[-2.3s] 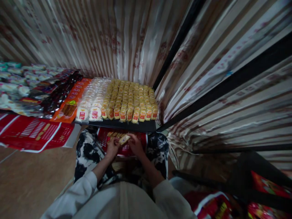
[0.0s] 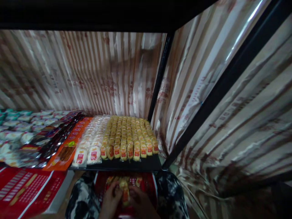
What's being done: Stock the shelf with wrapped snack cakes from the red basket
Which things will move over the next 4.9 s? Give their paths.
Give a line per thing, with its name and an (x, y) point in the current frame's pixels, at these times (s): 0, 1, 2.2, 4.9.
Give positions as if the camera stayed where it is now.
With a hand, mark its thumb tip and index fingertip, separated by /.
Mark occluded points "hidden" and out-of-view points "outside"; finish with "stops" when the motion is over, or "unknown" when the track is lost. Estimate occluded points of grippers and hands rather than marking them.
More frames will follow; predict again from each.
yellow wrapped snack cake: (125, 190) (151, 152) (154, 150) (155, 151)
right hand: (127, 198)/(123, 190) (153, 175)/(152, 164) (149, 165)/(150, 154) (127, 189)/(126, 190)

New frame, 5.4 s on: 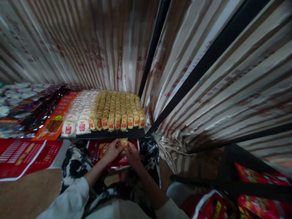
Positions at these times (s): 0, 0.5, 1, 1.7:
yellow wrapped snack cake: (124, 144) (135, 126) (137, 122) (137, 122)
left hand: (123, 146)/(122, 144) (135, 128)/(134, 128) (136, 126)/(136, 122) (136, 130)/(139, 126)
right hand: (126, 147)/(124, 141) (133, 141)/(139, 129) (134, 137)/(138, 127) (133, 135)/(133, 127)

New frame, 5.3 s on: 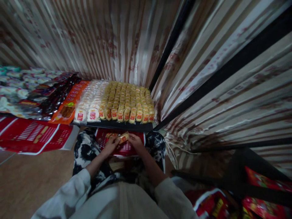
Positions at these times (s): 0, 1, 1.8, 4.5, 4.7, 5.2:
yellow wrapped snack cake: (124, 138) (135, 124) (140, 117) (139, 120) stops
left hand: (120, 139)/(120, 139) (134, 126)/(135, 119) (139, 118)/(141, 115) (125, 144)/(125, 142) (123, 143)/(123, 139) (125, 139)/(125, 135)

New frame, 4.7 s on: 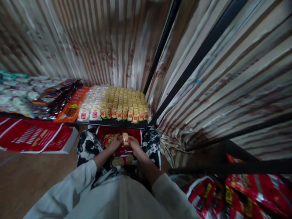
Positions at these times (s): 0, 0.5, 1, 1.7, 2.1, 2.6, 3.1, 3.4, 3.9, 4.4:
yellow wrapped snack cake: (125, 139) (126, 133) (138, 124) (143, 117) (143, 117) (142, 117) (142, 117) (142, 118) (143, 117) (143, 116)
left hand: (123, 139)/(122, 135) (125, 133)/(124, 130) (135, 124)/(135, 120) (141, 119)/(140, 116) (142, 121)/(144, 117) (141, 125)/(144, 120) (141, 125)/(143, 120) (139, 126)/(142, 122) (141, 121)/(143, 116) (143, 119)/(143, 114)
right hand: (125, 138)/(126, 137) (130, 136)/(130, 130) (139, 135)/(138, 126) (142, 132)/(142, 122) (141, 130)/(142, 121) (140, 128)/(141, 122) (140, 128)/(141, 122) (141, 131)/(140, 124) (140, 131)/(141, 123) (140, 130)/(142, 121)

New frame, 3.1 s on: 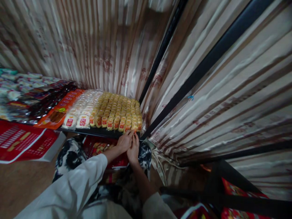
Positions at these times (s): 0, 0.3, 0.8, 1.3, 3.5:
left hand: (131, 138)/(135, 132) (129, 139)/(133, 134) (132, 133)/(135, 128) (134, 132)/(135, 126) (138, 136)/(141, 131)

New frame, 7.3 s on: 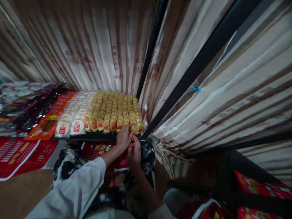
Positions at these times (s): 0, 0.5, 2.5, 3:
right hand: (132, 146)/(132, 136) (132, 143)/(132, 134) (105, 153)/(106, 153) unknown

